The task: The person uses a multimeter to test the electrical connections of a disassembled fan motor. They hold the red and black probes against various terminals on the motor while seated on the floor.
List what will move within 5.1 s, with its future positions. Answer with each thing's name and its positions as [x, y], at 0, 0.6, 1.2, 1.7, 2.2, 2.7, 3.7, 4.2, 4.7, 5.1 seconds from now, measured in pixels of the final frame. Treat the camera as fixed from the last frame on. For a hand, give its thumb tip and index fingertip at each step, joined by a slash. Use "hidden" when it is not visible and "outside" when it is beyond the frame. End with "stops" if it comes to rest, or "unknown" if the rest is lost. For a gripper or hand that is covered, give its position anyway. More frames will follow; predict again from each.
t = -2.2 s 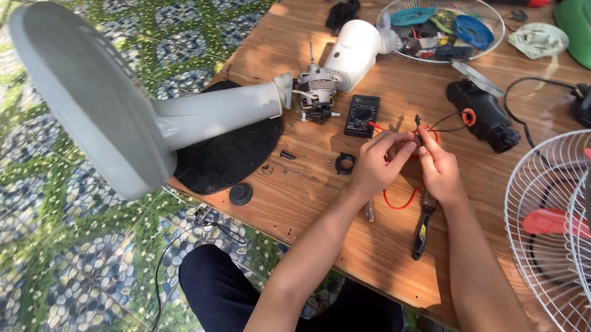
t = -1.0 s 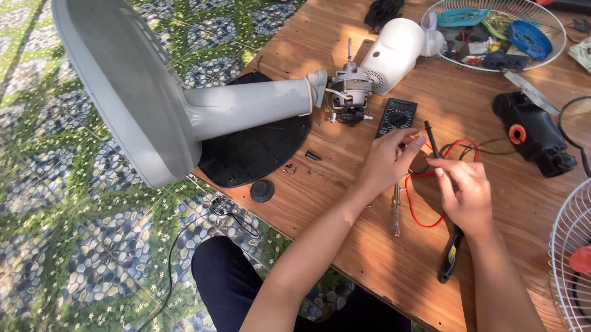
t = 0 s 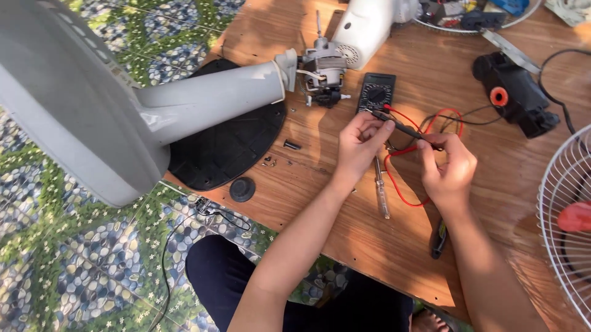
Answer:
black multimeter probe: [399, 126] [392, 122] [400, 127] [399, 129] [464, 102] [466, 102] [432, 122] [432, 128] [433, 139] [433, 139]
red multimeter probe: [405, 150] [405, 150] [405, 150] [405, 150] [425, 147] [423, 137] [414, 144] [414, 146] [418, 148] [417, 117]
left hand: [392, 123]/[385, 119] [384, 122]/[381, 117] [393, 127]/[390, 121] [397, 128]/[395, 120] [407, 159]/[402, 152] [403, 154]/[402, 143] [387, 151]/[393, 148] [391, 153]/[394, 148] [377, 159]/[388, 152] [384, 129]/[389, 125]
right hand: [423, 140]/[427, 141] [435, 138]/[428, 131] [439, 139]/[448, 129] [425, 142]/[425, 136] [485, 126]/[486, 125] [487, 128]/[485, 131] [451, 135]/[456, 136] [509, 129]/[485, 106] [467, 117]/[466, 83] [549, 59]/[525, 53]

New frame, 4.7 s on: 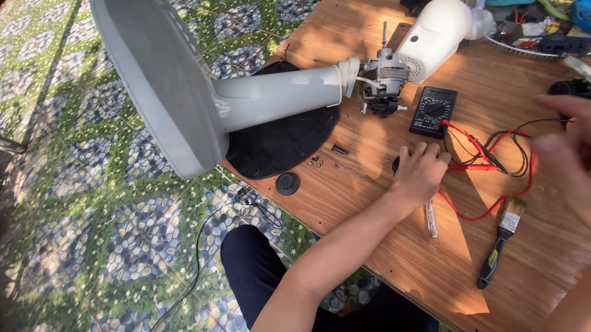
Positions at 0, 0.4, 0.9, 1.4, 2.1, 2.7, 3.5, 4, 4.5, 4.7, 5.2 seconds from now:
red multimeter probe: [473, 167] [481, 132] [499, 104] [494, 106] [499, 105] [484, 103] [479, 106] [437, 126] [440, 107] [463, 110] [491, 107]
left hand: [425, 172]/[438, 167] [440, 141]/[446, 137] [449, 140]/[439, 116] [450, 142]/[448, 137] [444, 138]/[441, 137] [447, 141]/[444, 140] [446, 144]/[433, 128] [439, 137]/[438, 131] [424, 126]/[423, 118] [430, 134]/[429, 130] [453, 144]/[446, 139]
right hand: [539, 137]/[541, 102] outside [481, 104]/[472, 117] [470, 113]/[469, 122] [479, 109]/[473, 113] [461, 119]/[468, 107] [457, 114]/[475, 111] unknown

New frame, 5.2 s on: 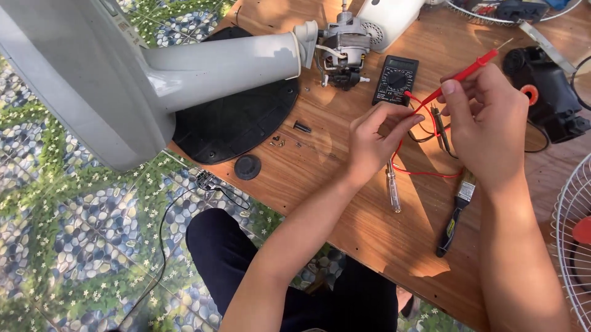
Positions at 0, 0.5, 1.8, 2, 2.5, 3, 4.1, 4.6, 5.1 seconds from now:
red multimeter probe: [460, 77] [451, 82] [458, 74] [445, 85] [438, 93] [416, 79] [421, 76] stops
left hand: [419, 119]/[412, 114] [418, 121]/[409, 116] [411, 116]/[406, 112] [409, 115]/[403, 104] [412, 120]/[409, 113] [399, 109]/[395, 106] [399, 108]/[397, 102] stops
right hand: [451, 81]/[448, 83] [441, 90]/[437, 95] [447, 82]/[443, 83] [435, 91]/[432, 91] [429, 105]/[427, 103] [444, 147]/[460, 154] [522, 83]/[521, 94] [506, 86]/[512, 105] unknown

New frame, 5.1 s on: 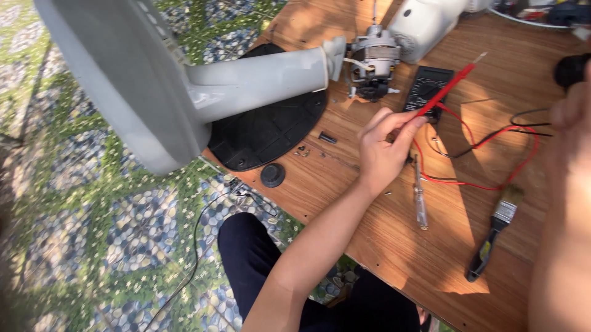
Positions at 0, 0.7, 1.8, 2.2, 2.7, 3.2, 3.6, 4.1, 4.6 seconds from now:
black multimeter probe: hidden [500, 78] [470, 90] [484, 95] [472, 84] [478, 96] [475, 99] [488, 80] [534, 72]

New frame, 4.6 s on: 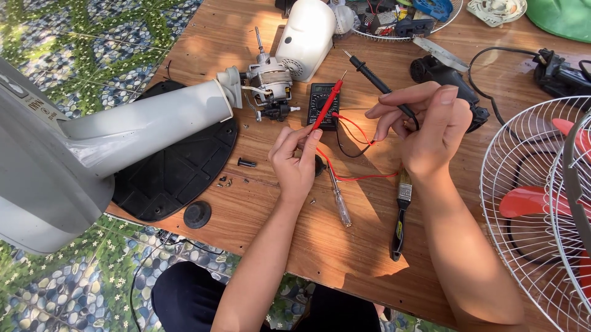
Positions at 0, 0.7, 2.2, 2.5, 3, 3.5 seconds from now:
black multimeter probe: [374, 79] [401, 57] [397, 52] [367, 69] [386, 47] [419, 51]
right hand: [448, 94]/[386, 101] [391, 94]/[401, 49] [394, 100]/[382, 93] [404, 97]/[383, 98] [419, 75]/[418, 39] [432, 69]/[415, 87]

